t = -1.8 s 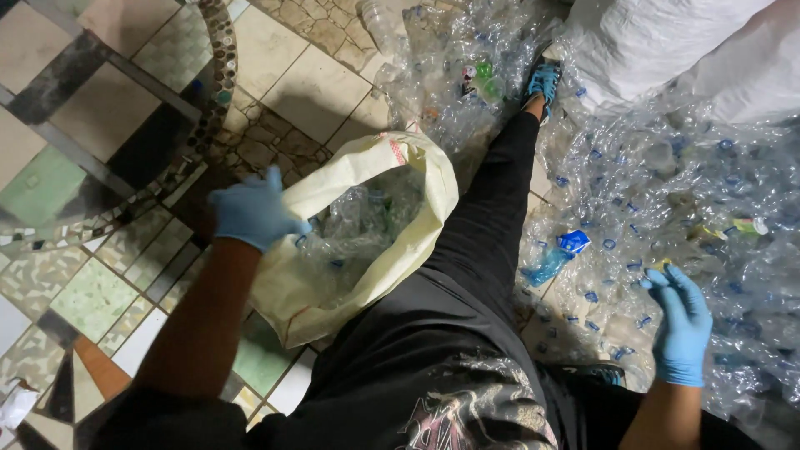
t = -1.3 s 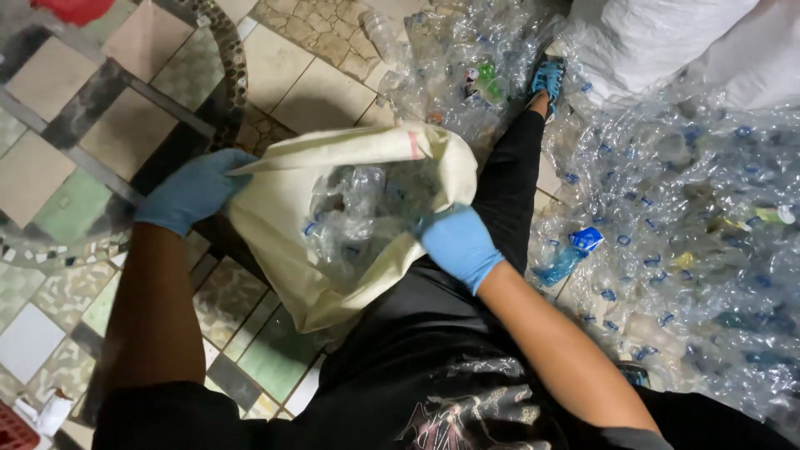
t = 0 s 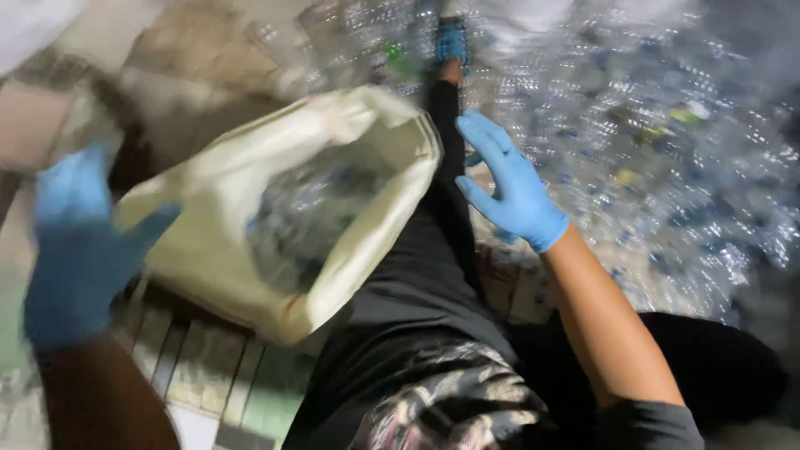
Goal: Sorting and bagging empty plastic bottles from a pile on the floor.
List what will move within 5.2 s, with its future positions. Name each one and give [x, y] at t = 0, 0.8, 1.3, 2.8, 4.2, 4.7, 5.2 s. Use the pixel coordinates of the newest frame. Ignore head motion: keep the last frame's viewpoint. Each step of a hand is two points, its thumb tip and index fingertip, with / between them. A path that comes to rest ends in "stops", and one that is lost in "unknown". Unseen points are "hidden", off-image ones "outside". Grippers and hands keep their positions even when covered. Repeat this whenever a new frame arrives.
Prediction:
clear plastic bottle with blue neck ring: hidden [522, 245] [516, 224] [620, 189] [615, 219] [594, 224] [602, 232]
left hand: [176, 201]/[104, 153] [541, 179]/[534, 178] [514, 187]/[495, 176] [605, 216]/[605, 176] [632, 236]/[598, 253] [587, 257]/[576, 232] [641, 271]/[613, 263]
right hand: [464, 182]/[459, 121] [538, 235]/[541, 231] [531, 228]/[531, 228] [634, 211]/[672, 180] [667, 211]/[660, 176] [614, 205]/[634, 194] [606, 239]/[615, 210]

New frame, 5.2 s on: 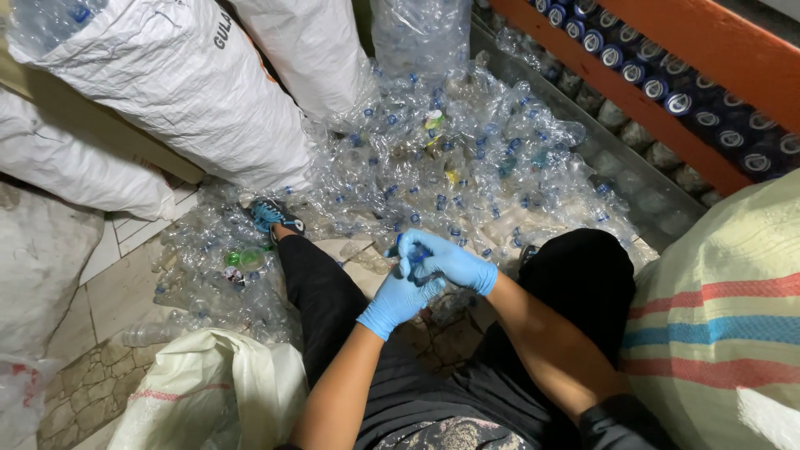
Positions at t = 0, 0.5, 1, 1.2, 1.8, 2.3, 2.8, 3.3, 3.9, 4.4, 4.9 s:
clear plastic bottle with blue neck ring: [420, 265] [401, 247] [215, 355] [191, 424] hidden hidden hidden hidden hidden hidden hidden
blue translucent plastic bottle: [428, 273] [428, 273] [428, 273] [428, 273] [428, 273] [428, 273] [425, 267] [468, 276] [467, 221] [431, 207] [430, 206]
left hand: [449, 274]/[438, 281] [406, 259]/[390, 279] [160, 364]/[153, 361] [142, 412]/[117, 442] [287, 239]/[266, 246] [415, 232]/[410, 236] [445, 274]/[438, 261] [466, 272]/[459, 262] [454, 228]/[457, 233] [424, 230]/[415, 228] [429, 233]/[397, 199]
right hand: [416, 274]/[402, 253] [420, 249]/[405, 201] [438, 235]/[416, 204] [434, 235]/[413, 211] [421, 213]/[408, 199] [461, 186]/[457, 171] [463, 207]/[463, 190] [490, 208]/[488, 182] [503, 184]/[503, 167] [418, 184]/[414, 181] [417, 191]/[420, 182]

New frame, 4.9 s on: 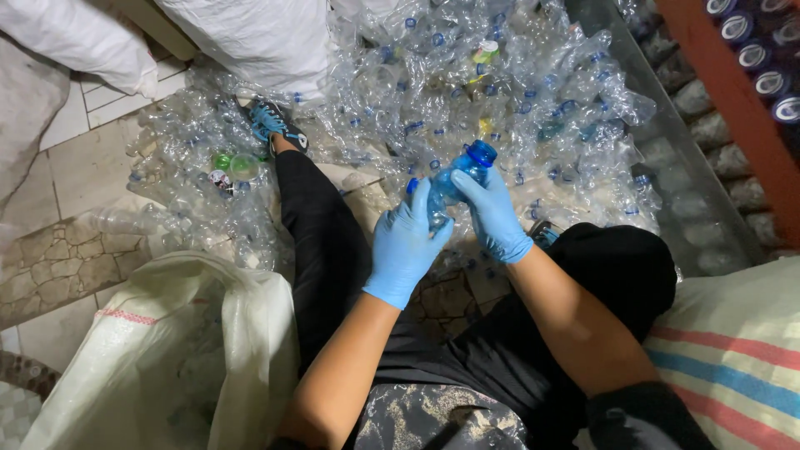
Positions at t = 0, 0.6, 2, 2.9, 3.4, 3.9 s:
blue translucent plastic bottle: [455, 183] [448, 212] [390, 216] hidden hidden hidden
left hand: [452, 225]/[426, 178] [452, 252]/[446, 236] [404, 276]/[373, 231] [101, 393]/[43, 342] [377, 154]/[361, 147] [427, 202]/[413, 159]
right hand: [452, 173]/[456, 161] [458, 200]/[445, 176] [448, 154]/[438, 155] [466, 180]/[455, 174] [496, 175]/[499, 157] [527, 169]/[544, 145]

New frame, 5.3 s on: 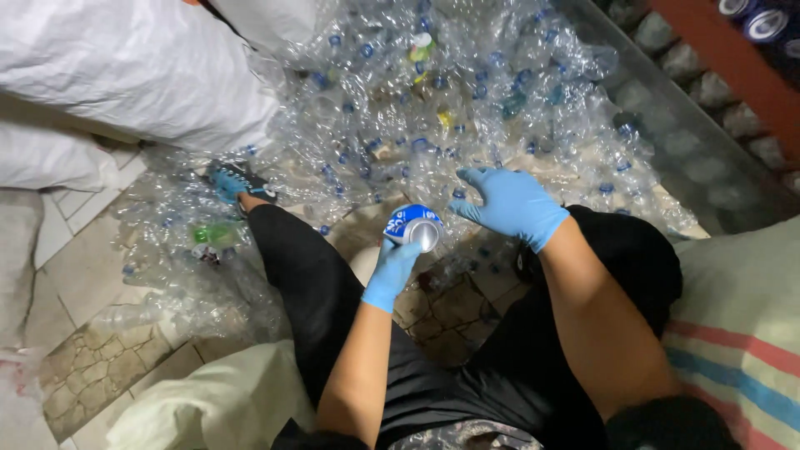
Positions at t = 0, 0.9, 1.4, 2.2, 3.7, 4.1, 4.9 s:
crushed blue and white can: [412, 229] [373, 234] [370, 226] [373, 224] outside stops
clear plastic bottle with blue neck ring: hidden [400, 221] [404, 215] [412, 221] [421, 221] [403, 235] [422, 248]
left hand: [429, 240]/[416, 224] [403, 271]/[374, 222] [394, 243]/[375, 227] [391, 250]/[359, 220] [340, 341]/[276, 290] [429, 266]/[407, 240] [435, 260]/[427, 254]
right hand: [454, 206]/[461, 177] [394, 266]/[386, 219] [384, 255]/[385, 222] [394, 252]/[392, 208] [415, 200]/[414, 172] [422, 217]/[387, 182] [387, 227]/[393, 223]

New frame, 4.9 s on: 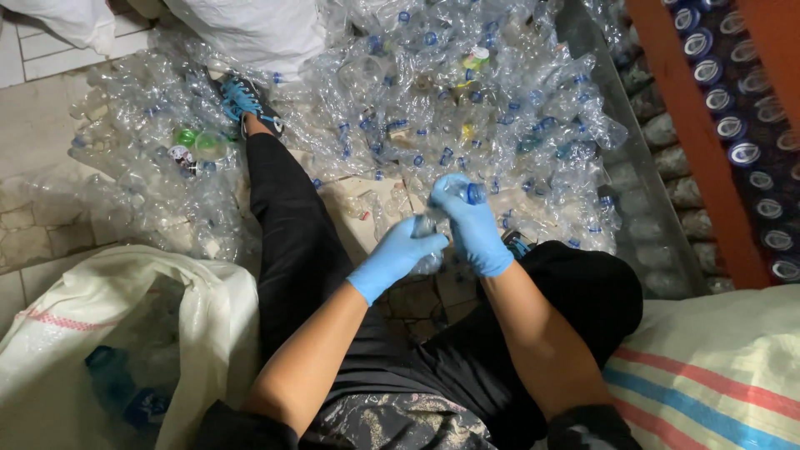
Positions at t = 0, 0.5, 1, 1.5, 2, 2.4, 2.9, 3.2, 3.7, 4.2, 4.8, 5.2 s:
clear plastic bottle with blue neck ring: [444, 225] [426, 228] [423, 214] [418, 238] [442, 268] [430, 216] [438, 195] [429, 188] [349, 216] [260, 259] [166, 304] [166, 304]
left hand: [447, 241]/[437, 235] [418, 229]/[419, 249] [429, 238]/[418, 230] [435, 255]/[434, 273] [422, 257]/[445, 307] [435, 230]/[431, 227] [440, 215]/[421, 230] [431, 235]/[411, 242] [257, 338]/[217, 326] [69, 348]/outside [356, 289]/[321, 263] [398, 179]/[378, 171]
right hand: [427, 193]/[433, 191] [429, 224]/[415, 170] [407, 214]/[431, 205] [446, 222]/[425, 217] [453, 254]/[419, 223] [420, 213]/[434, 194] [424, 193]/[446, 183] [458, 193]/[439, 169] [451, 193]/[441, 199] [438, 216]/[435, 209] [435, 216]/[442, 203] [439, 204]/[446, 195]

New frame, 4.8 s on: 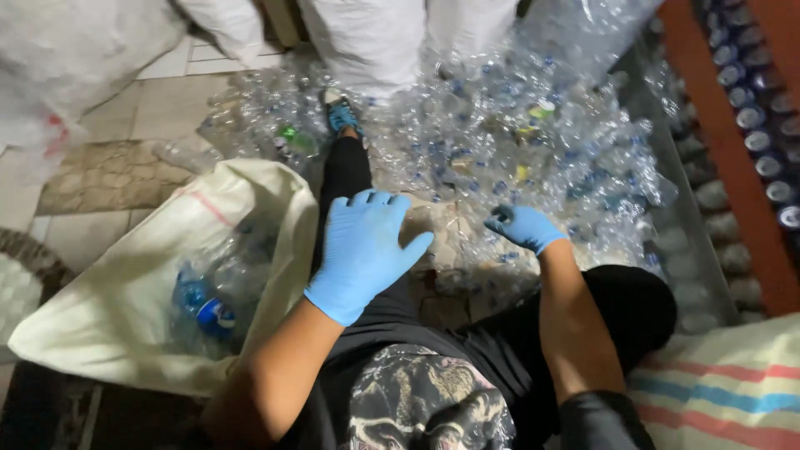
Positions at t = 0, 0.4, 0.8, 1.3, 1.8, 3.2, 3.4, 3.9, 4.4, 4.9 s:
clear plastic bottle with blue neck ring: hidden hidden hidden [469, 249] [503, 176] [521, 206] [525, 208] [521, 230] [546, 199] [534, 212]
left hand: [429, 238]/[403, 214] [469, 174]/[451, 167] [497, 137]/[481, 135] [501, 135]/[490, 129] [502, 164]/[486, 154] [496, 242]/[498, 188] [501, 242]/[503, 228] [495, 261]/[510, 261] [502, 243]/[518, 187] [519, 251]/[520, 242]
right hand: [488, 224]/[495, 217] [490, 220]/[497, 215] [490, 238]/[499, 234] [468, 248]/[482, 232] [493, 179]/[530, 155] [538, 175]/[546, 181] [542, 180]/[547, 185] [547, 199]/[546, 196] [563, 163]/[567, 175] [542, 190]/[550, 184]

